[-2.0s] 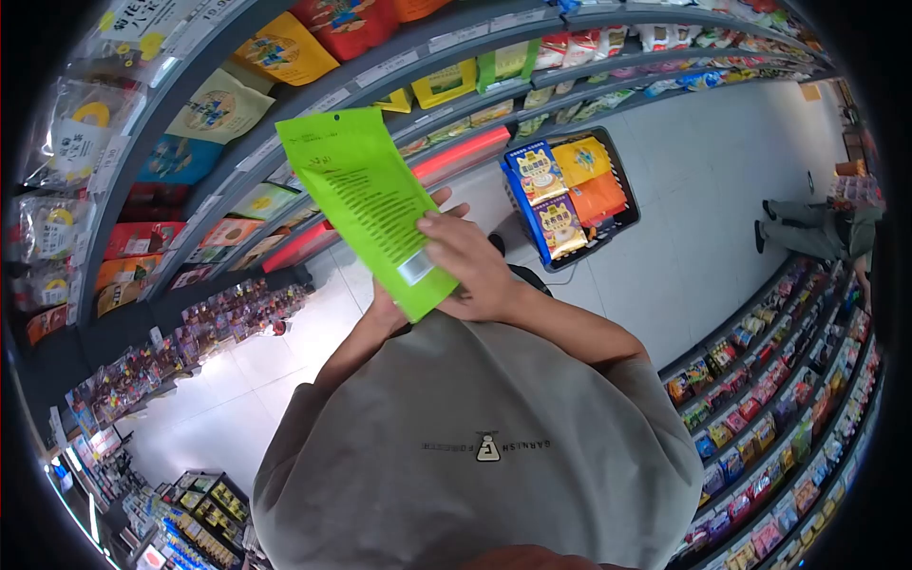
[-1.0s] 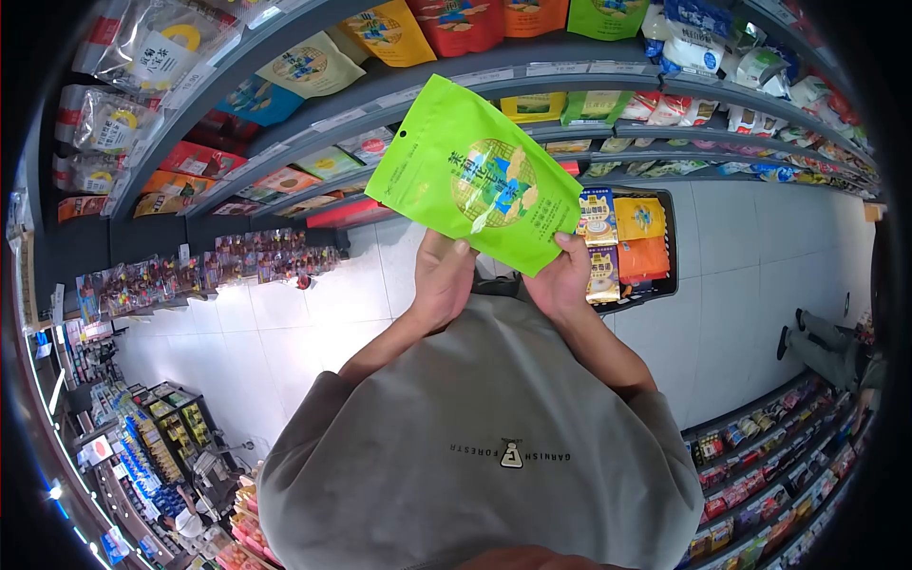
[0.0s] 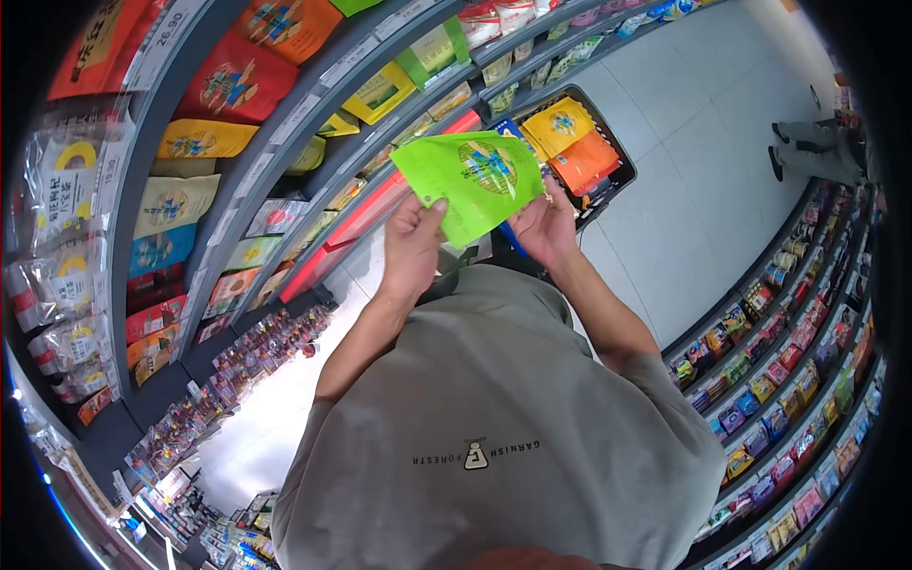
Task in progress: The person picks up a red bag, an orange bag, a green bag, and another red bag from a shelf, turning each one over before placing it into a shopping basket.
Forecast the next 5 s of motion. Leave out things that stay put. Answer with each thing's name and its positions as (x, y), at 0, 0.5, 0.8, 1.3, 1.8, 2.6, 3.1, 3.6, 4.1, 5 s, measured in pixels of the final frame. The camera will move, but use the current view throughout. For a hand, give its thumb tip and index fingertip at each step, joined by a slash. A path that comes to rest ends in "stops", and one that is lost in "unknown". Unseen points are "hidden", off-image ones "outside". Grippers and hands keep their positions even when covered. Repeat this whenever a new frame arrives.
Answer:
green tea bag: (473, 178) (545, 168) (580, 174) (583, 156) (583, 156) (575, 168) (562, 180) (529, 201) (506, 216) hidden
shopping basket with blue handles: (570, 160) (570, 160) (570, 160) (570, 160) (570, 160) (524, 188) (491, 221) (452, 245) (432, 251) (270, 412)
left hand: (441, 202)/(449, 190) (515, 204)/(522, 204) (489, 204)/(495, 201) (479, 212)/(483, 209) (460, 219)/(463, 214) (348, 291)/(350, 287) (302, 349)/(304, 344) (300, 362)/(304, 357) (287, 349)/(291, 344) (249, 378)/(251, 374)
right hand: (548, 176)/(516, 166) (570, 175)/(557, 169) (591, 176)/(588, 171) (570, 182)/(573, 183) (521, 180)/(520, 173) (486, 209)/(494, 187) (467, 214)/(478, 198) (443, 246)/(448, 232) (426, 260)/(433, 249) (163, 327)/(159, 311)

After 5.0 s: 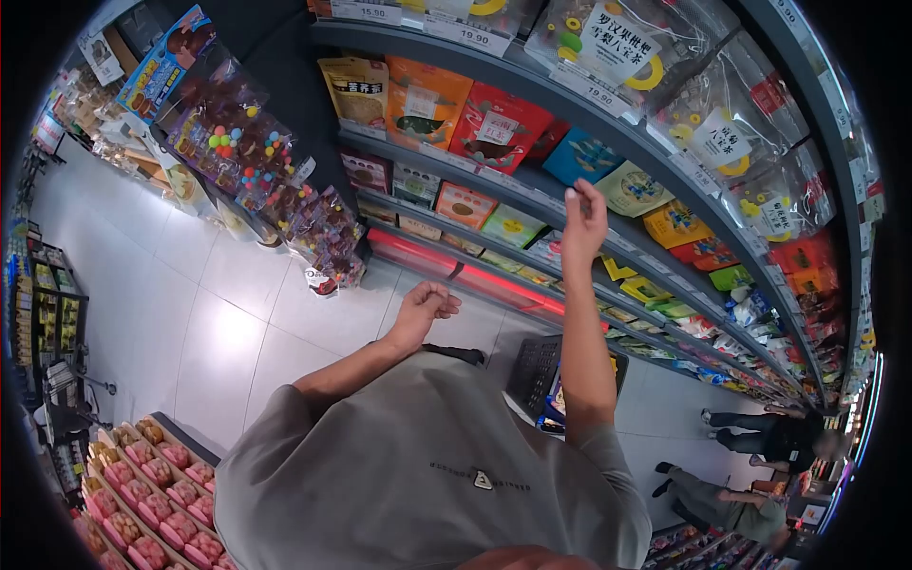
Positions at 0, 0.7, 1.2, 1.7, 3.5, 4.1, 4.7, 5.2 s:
red tea bag: (499, 130) (504, 130) (539, 158) (553, 199) (474, 252) (444, 248) (438, 255) (464, 261)
left hand: (444, 293)/(448, 294) (401, 286)/(402, 284) (426, 271)/(428, 269) (497, 251)/(491, 208) unknown
right hand: (570, 191)/(580, 182) (546, 133)/(549, 129) (575, 159)/(576, 163) (606, 203)/(608, 203) (438, 344)/(454, 301) (410, 341)/(407, 306) (400, 338)/(393, 302) (426, 336)/(455, 309)

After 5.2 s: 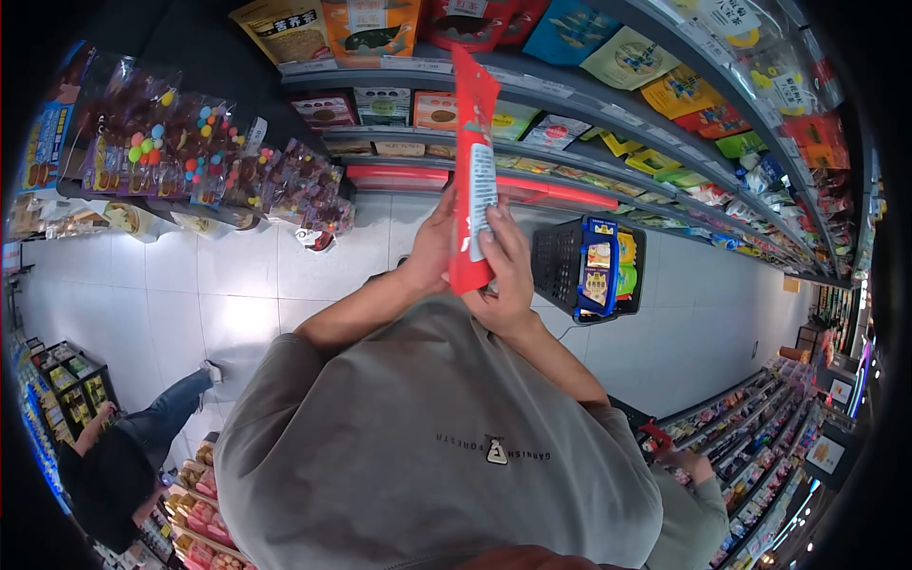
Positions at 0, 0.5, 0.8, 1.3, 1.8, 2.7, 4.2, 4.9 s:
red tea bag: (473, 171) (484, 161) (484, 172) (539, 219) (604, 243) (643, 259) (639, 268) (632, 248)
left hand: (469, 203)/(490, 187) (474, 216)/(457, 181) (476, 236)/(468, 195) (475, 196)/(488, 181) (571, 214)/(575, 208) (636, 239)/(635, 237) (637, 269)/(639, 266) (631, 267)/(633, 263)
right hand: (455, 269)/(485, 231) (527, 257)/(542, 210) (524, 244)/(529, 223) (571, 270)/(573, 248) (629, 280)/(626, 261) (660, 287)/(654, 272) (643, 268)/(640, 266) (599, 285)/(601, 285)

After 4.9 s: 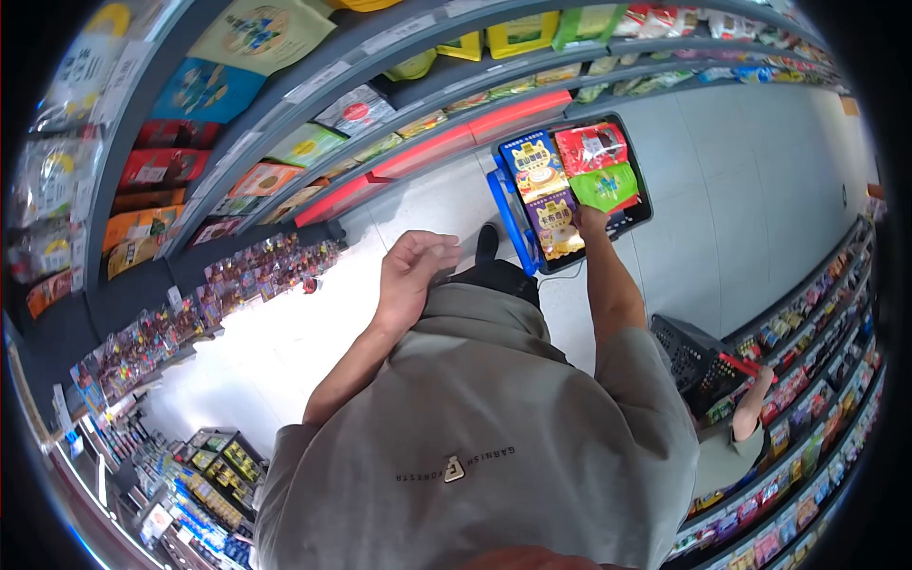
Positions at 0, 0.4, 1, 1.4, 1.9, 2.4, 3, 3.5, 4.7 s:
red tea bag: (161, 168) (161, 168) (161, 168) (161, 168) (161, 168) (161, 170) (173, 163) (159, 218) (323, 217)
left hand: (439, 249)/(444, 241) (421, 237)/(427, 233) (313, 250)/(328, 247) (273, 269)/(282, 265) (237, 291)/(243, 288) (232, 295)/(238, 294) (235, 295)/(242, 291) (242, 297)/(237, 280) (340, 272)/(349, 251)
right hand: (575, 209)/(579, 207) (594, 196)/(591, 199) (550, 128)/(557, 117) (314, 159)/(318, 143) (160, 167)/(164, 147) (164, 149)/(167, 144) (177, 145)/(177, 139) (156, 205)/(154, 177) (375, 275)/(370, 243)

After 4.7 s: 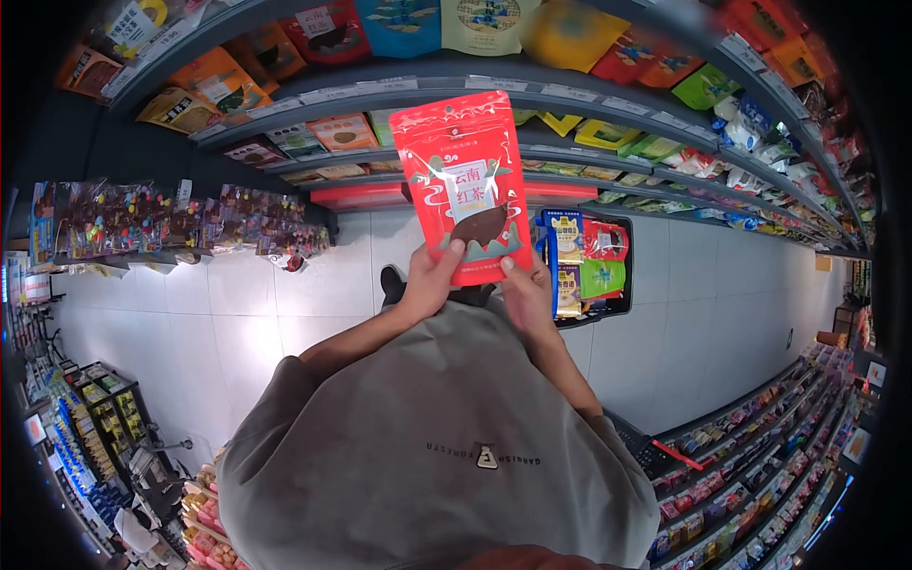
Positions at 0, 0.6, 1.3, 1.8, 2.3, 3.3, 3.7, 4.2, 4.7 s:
red tea bag: (465, 190) (451, 226) (368, 320) (336, 399) (319, 398) (388, 323) (492, 253) (588, 226) (638, 236)
left hand: (459, 243)/(463, 231) (452, 251)/(479, 230) (355, 340)/(385, 311) (346, 393)/(348, 370) (349, 417)/(338, 403) (414, 365)/(391, 336) (487, 319)/(465, 281) (534, 292)/(524, 254) (547, 290)/(537, 248)
right hand: (506, 257)/(504, 231) (460, 327)/(462, 286) (402, 388)/(383, 374) (381, 424)/(385, 389) (395, 400)/(385, 373) (443, 350)/(439, 324) (507, 307)/(505, 271) (564, 278)/(555, 269) (609, 273)/(605, 266)

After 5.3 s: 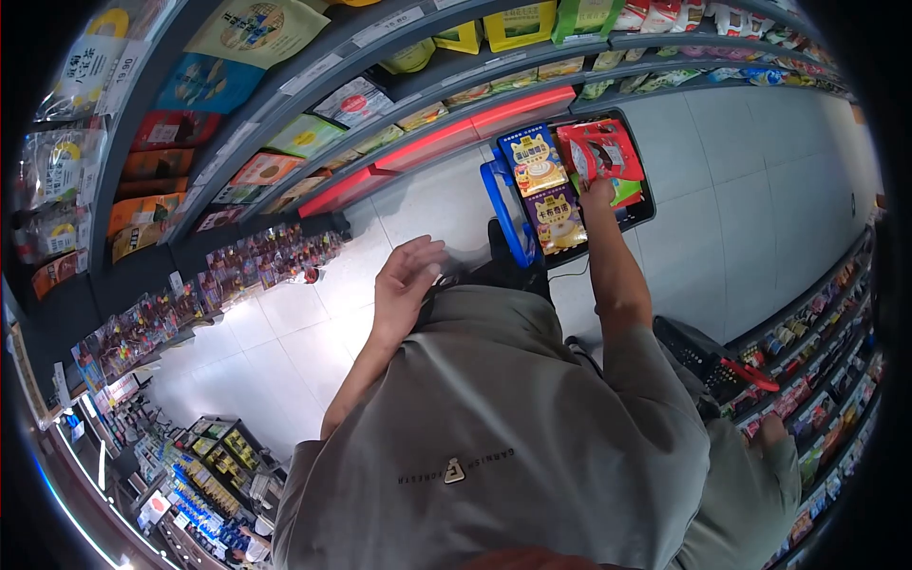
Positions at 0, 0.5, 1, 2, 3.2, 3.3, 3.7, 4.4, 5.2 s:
orange tea bag: (145, 211) (145, 211) (145, 211) (145, 211) (145, 208) (144, 209) (145, 207) (141, 207) (161, 157)
left hand: (436, 269)/(431, 240) (430, 274)/(424, 249) (437, 266)/(434, 243) (312, 282)/(313, 268) (236, 324)/(236, 316) (236, 322)/(236, 315) (237, 322)/(236, 313) (237, 315)/(236, 304) (247, 311)/(247, 301)
right hand: (586, 170)/(589, 170) (570, 202)/(576, 200) (594, 190)/(595, 186) (318, 147)/(322, 132) (149, 196)/(155, 180) (147, 196)/(153, 180) (147, 192)/(152, 186) (143, 187)/(147, 184) (176, 140)/(180, 137)

